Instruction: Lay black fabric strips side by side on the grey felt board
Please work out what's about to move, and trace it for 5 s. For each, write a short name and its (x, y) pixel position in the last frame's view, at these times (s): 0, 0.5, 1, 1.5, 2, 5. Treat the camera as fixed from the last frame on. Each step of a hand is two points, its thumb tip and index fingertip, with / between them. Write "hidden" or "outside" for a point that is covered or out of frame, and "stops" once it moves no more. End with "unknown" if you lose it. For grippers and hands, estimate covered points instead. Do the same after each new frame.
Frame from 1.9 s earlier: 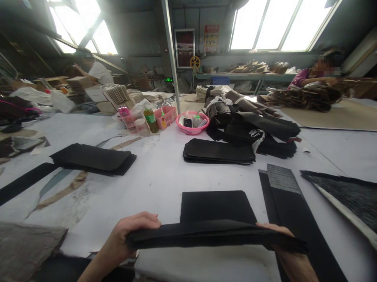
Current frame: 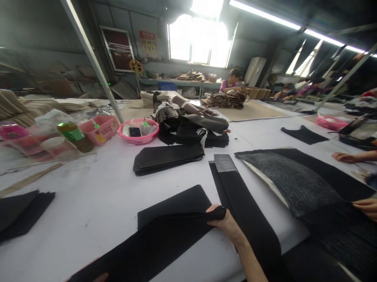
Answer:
stack of black fabric strips: (151, 245) (159, 236) (163, 229) (162, 227) (161, 226) outside
right hand: (208, 223)/(209, 214) (211, 210)/(210, 205) (207, 209)/(205, 199) (204, 204)/(206, 200) (207, 209)/(206, 204) outside

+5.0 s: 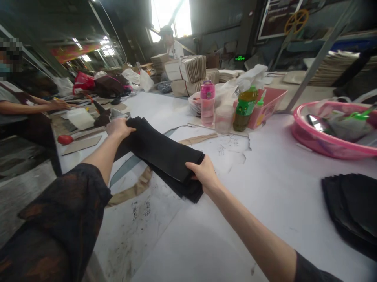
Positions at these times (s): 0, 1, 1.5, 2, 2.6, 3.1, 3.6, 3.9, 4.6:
stack of black fabric strips: (162, 150) (160, 152) (192, 171) (275, 222) hidden hidden hidden hidden hidden
stack of black fabric strips: (356, 205) (356, 205) (356, 205) (356, 205) (319, 201) (313, 196) (311, 196) stops
left hand: (139, 127)/(128, 127) (196, 165)/(197, 157) unknown
right hand: (186, 163)/(190, 155) (216, 193)/(220, 175) unknown

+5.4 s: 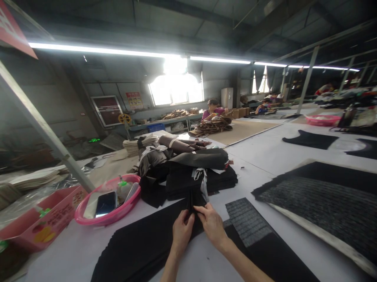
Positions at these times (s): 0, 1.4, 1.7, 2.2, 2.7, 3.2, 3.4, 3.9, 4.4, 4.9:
right hand: (201, 212)/(193, 206) (195, 227)/(189, 217) (201, 219)/(202, 216) (200, 216)/(202, 215) (195, 221)/(195, 218) (207, 219)/(210, 218) (207, 220)/(208, 220) (209, 222)/(208, 213) (203, 223)/(202, 215) (197, 226)/(195, 216)

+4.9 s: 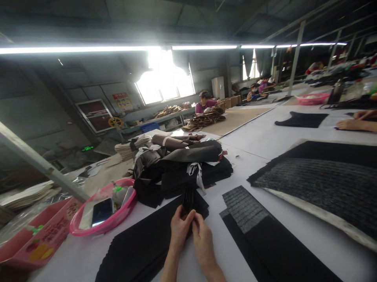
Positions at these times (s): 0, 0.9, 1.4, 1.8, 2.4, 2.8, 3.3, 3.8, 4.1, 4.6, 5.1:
stack of black fabric strips: (151, 234) (151, 234) (151, 234) (151, 234) (151, 235) (152, 235) (151, 236) (152, 235) (151, 237) (62, 255) hidden
left hand: (194, 209)/(190, 211) (186, 206)/(188, 207) (186, 206)/(188, 208) (187, 206)/(188, 209) (196, 212)/(188, 204) (193, 208)/(190, 207) (193, 209)/(190, 207) (192, 204)/(190, 208) (179, 202)/(180, 202) (19, 259)/(17, 248) unknown
right hand: (194, 221)/(191, 212) (207, 217)/(204, 211) (203, 220)/(201, 208) (202, 219)/(200, 209) (197, 219)/(191, 215) (200, 214)/(202, 212) (193, 215)/(195, 211) unknown

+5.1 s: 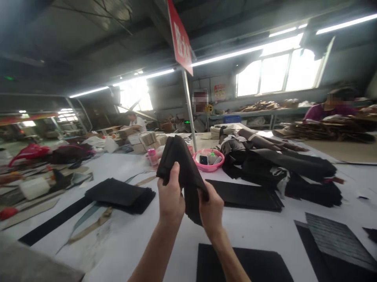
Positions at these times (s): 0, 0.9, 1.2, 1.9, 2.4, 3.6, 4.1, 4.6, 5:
stack of black fabric strips: (186, 172) outside outside outside outside outside outside outside outside
left hand: (177, 163)/(176, 160) outside outside outside outside outside outside outside outside
right hand: (202, 190)/(201, 177) outside outside outside outside unknown

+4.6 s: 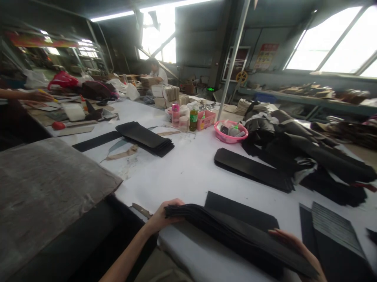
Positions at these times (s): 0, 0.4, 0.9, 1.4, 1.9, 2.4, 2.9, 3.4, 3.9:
stack of black fabric strips: (233, 235) (222, 224) (221, 217) (216, 225) (212, 231) (212, 228) (209, 231) (208, 228) (204, 224)
left hand: (184, 219)/(184, 211) (184, 216)/(184, 216) (176, 206)/(178, 205) (179, 208)/(176, 202) (182, 204)/(179, 204) (181, 204)/(179, 203) (217, 241)/(219, 225) (235, 243)/(246, 240) (234, 223)/(232, 216)
right hand: (286, 243)/(276, 236) (277, 246)/(276, 233) (292, 246)/(292, 241) (275, 245)/(274, 240) (267, 236)/(270, 238) (270, 248)/(271, 242) (289, 279)/(283, 267) outside/(288, 272) (278, 268)/(280, 273)

